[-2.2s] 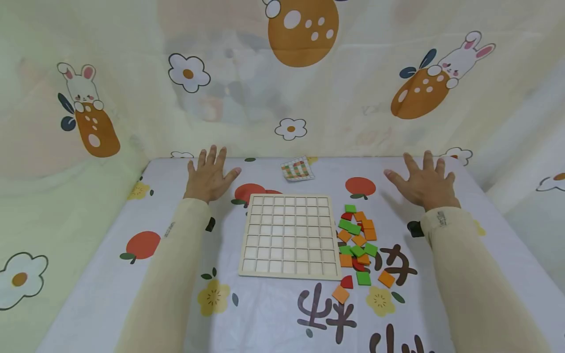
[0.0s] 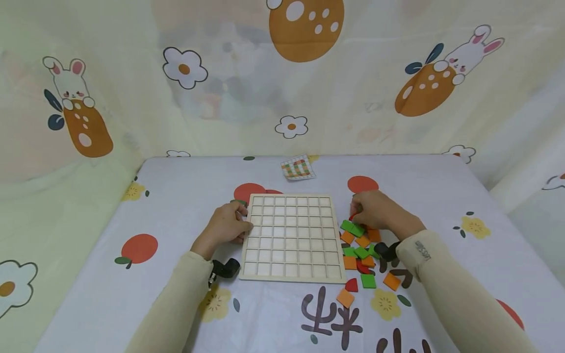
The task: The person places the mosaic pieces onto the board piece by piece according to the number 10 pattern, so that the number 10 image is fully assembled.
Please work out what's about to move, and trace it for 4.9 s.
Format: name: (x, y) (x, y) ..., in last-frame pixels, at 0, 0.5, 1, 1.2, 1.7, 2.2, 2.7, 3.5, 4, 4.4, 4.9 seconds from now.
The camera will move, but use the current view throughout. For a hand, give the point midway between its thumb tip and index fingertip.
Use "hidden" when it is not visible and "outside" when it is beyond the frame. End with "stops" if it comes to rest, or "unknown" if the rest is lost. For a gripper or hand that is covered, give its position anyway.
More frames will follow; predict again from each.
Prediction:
red quarter-circle tile: (352, 217) (347, 211) (330, 204) (325, 205) (317, 207) (315, 209) stops
orange square tile: (371, 225) (371, 225) (371, 225) (371, 225) (371, 225) (371, 225) (371, 225) (371, 225) (372, 226) (370, 223) (364, 214)
right hand: (359, 218) (352, 207) (340, 201) (335, 201) (328, 203) (326, 204) (325, 206) (371, 208) (375, 222) (375, 220) (372, 208)

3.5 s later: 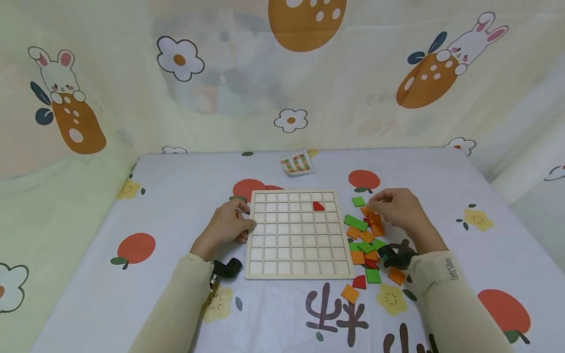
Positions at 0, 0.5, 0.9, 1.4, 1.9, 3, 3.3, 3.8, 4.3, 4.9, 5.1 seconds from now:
orange square tile: (374, 219) (374, 220) (372, 217) (366, 209) (336, 200) (309, 206) stops
right hand: (373, 203) (377, 216) (378, 214) (374, 202) (346, 195) (318, 198) (316, 200) (316, 200) (318, 197) (356, 194) (371, 205)

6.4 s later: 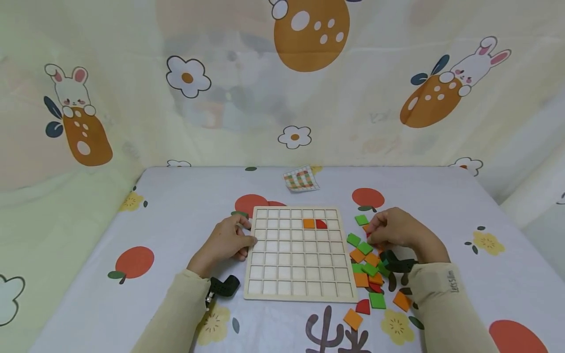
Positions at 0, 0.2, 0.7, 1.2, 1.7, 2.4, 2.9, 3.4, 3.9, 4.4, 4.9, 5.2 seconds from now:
red quarter-circle tile: (369, 236) (366, 230) (330, 215) (303, 219) (298, 221) stops
green square tile: (361, 220) (361, 220) (361, 220) (361, 220) (361, 220) (361, 220) (361, 220) (357, 219) (355, 218) (351, 216) (332, 226) (327, 229)
right hand: (375, 237) (369, 225) (338, 209) (313, 211) (308, 213) (309, 213) (358, 209) (366, 221) (362, 214) (359, 210) (342, 221) (338, 222)

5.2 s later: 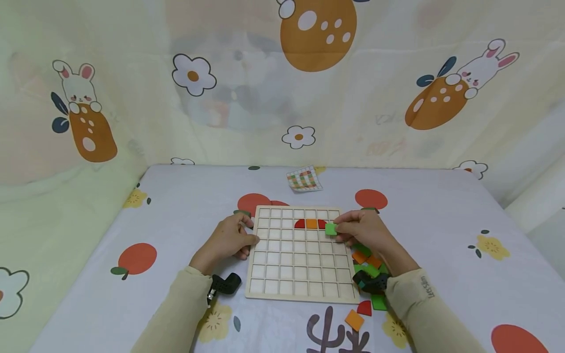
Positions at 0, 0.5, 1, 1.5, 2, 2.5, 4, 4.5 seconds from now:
green square tile: (356, 241) (356, 241) (356, 241) (356, 241) (354, 239) (348, 229) (301, 231) (299, 234)
right hand: (341, 222) (337, 226) (337, 226) (361, 233) (360, 237) (354, 222) (311, 225) (312, 225)

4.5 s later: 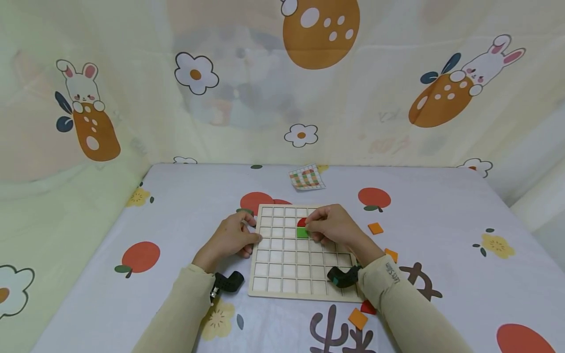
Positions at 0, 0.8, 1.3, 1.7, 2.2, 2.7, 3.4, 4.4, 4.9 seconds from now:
orange square tile: (375, 228) (373, 228) (371, 232) (356, 234) (342, 239) (337, 240) (331, 243) stops
right hand: (315, 223) (379, 224) (377, 227) (363, 227) (352, 231) (347, 234) (340, 236) (365, 249) (368, 250)

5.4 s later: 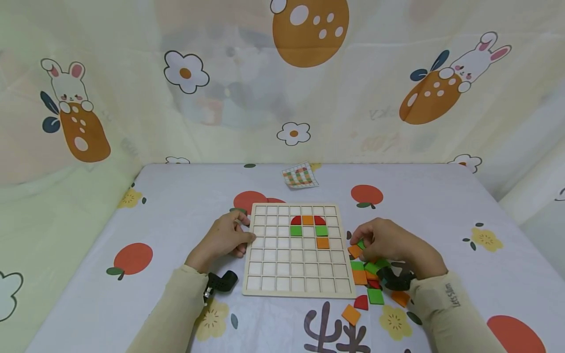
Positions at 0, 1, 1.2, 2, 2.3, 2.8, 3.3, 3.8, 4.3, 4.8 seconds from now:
orange square tile: (355, 251) (352, 246) (349, 243) (304, 237) (298, 239) stops
right hand: (360, 250) (355, 241) (353, 237) (314, 229) (309, 231) (308, 234) (325, 218) (353, 228) (369, 242) (365, 235)

